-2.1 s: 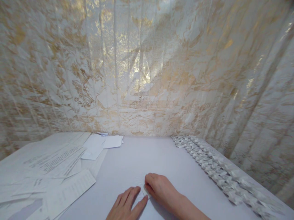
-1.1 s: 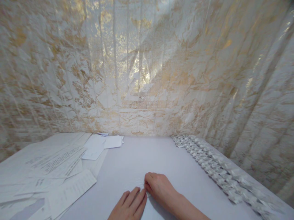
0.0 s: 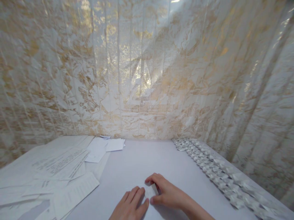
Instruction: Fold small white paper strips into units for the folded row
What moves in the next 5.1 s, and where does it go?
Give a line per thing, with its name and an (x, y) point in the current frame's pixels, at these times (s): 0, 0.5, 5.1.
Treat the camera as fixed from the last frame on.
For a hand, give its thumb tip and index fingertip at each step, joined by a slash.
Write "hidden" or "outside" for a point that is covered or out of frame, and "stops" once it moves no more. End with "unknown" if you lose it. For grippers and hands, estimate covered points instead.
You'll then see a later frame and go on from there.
small white paper piece: (149, 192) (150, 191) (143, 200)
left hand: (144, 209)/(147, 199) (132, 205)/(142, 189) unknown
right hand: (156, 204)/(146, 185) (163, 199)/(146, 182) (151, 205)/(145, 203)

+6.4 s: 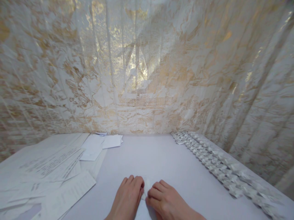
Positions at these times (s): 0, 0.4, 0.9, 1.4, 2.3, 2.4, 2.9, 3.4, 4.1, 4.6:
small white paper piece: (146, 189) (145, 188) (141, 188) (148, 194) (144, 193) (143, 194) (141, 194) (144, 198) (141, 193) (142, 189)
left hand: (137, 188)/(143, 191) (138, 189)/(142, 191) (130, 184)/(133, 185) unknown
right hand: (147, 207)/(148, 204) (145, 207)/(148, 204) (148, 209)/(149, 204) (157, 193)/(146, 191) (150, 206)/(144, 199) (148, 204)/(143, 199) (146, 198)/(144, 196) (158, 196)/(148, 190) (152, 192)/(146, 193) (148, 186)/(148, 190)

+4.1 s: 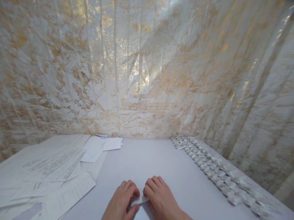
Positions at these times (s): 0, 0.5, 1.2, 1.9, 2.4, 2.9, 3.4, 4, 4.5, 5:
small white paper piece: (140, 197) (141, 192) (138, 193) (142, 192) (140, 192) (141, 193) (142, 193) (138, 187) (138, 191) (139, 188)
left hand: (133, 207)/(138, 201) (136, 192)/(135, 199) (133, 193)/(135, 194) (136, 196)/(138, 197) (137, 186)/(138, 194) (139, 192)/(142, 196) (139, 190)/(135, 186) (136, 185)/(133, 181) (136, 185)/(138, 187) (137, 187)/(137, 188)
right hand: (151, 197)/(145, 197) (147, 190)/(147, 194) (141, 197)/(139, 199) (155, 191)/(145, 192) (144, 196)/(142, 196) (144, 199)/(140, 196) (145, 193)/(133, 192) (143, 197)/(136, 188) (136, 200)/(137, 199) (140, 194)/(143, 197)

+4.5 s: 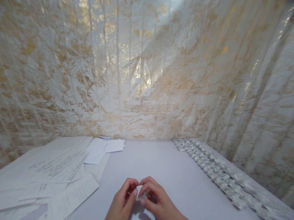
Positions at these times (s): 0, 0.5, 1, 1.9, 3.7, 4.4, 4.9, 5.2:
left hand: (138, 187)/(140, 189) (139, 189)/(140, 189) (142, 192)/(142, 187) (140, 191)/(137, 181) unknown
right hand: (139, 202)/(140, 201) (142, 196)/(146, 199) (143, 191)/(144, 184) (151, 195)/(144, 200) (142, 192)/(146, 196) (145, 192)/(146, 198) (145, 191)/(147, 196) (145, 192)/(149, 196)

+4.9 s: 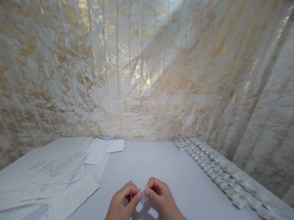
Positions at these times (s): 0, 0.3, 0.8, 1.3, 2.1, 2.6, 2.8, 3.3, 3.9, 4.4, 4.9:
small white paper piece: (143, 194) (143, 191) (145, 191) (143, 191) (142, 186) (143, 194) (143, 194) (142, 191) stops
left hand: (143, 191)/(139, 203) (145, 193)/(138, 204) (145, 193)/(139, 204) (142, 190)/(142, 192) (139, 188)/(138, 192) (143, 192)/(139, 199) (142, 189)/(138, 194) (140, 190)/(137, 189) (142, 190)/(139, 200) (141, 189)/(135, 200) (140, 187)/(135, 200)
right hand: (145, 191)/(147, 195) (145, 191)/(149, 196) (146, 188)/(150, 193) (143, 191)/(150, 200) (144, 193)/(143, 190) (145, 193)/(146, 193) (144, 193)/(146, 185) (146, 188)/(146, 185) (145, 190)/(145, 195) (144, 187)/(145, 196) (144, 189)/(144, 197)

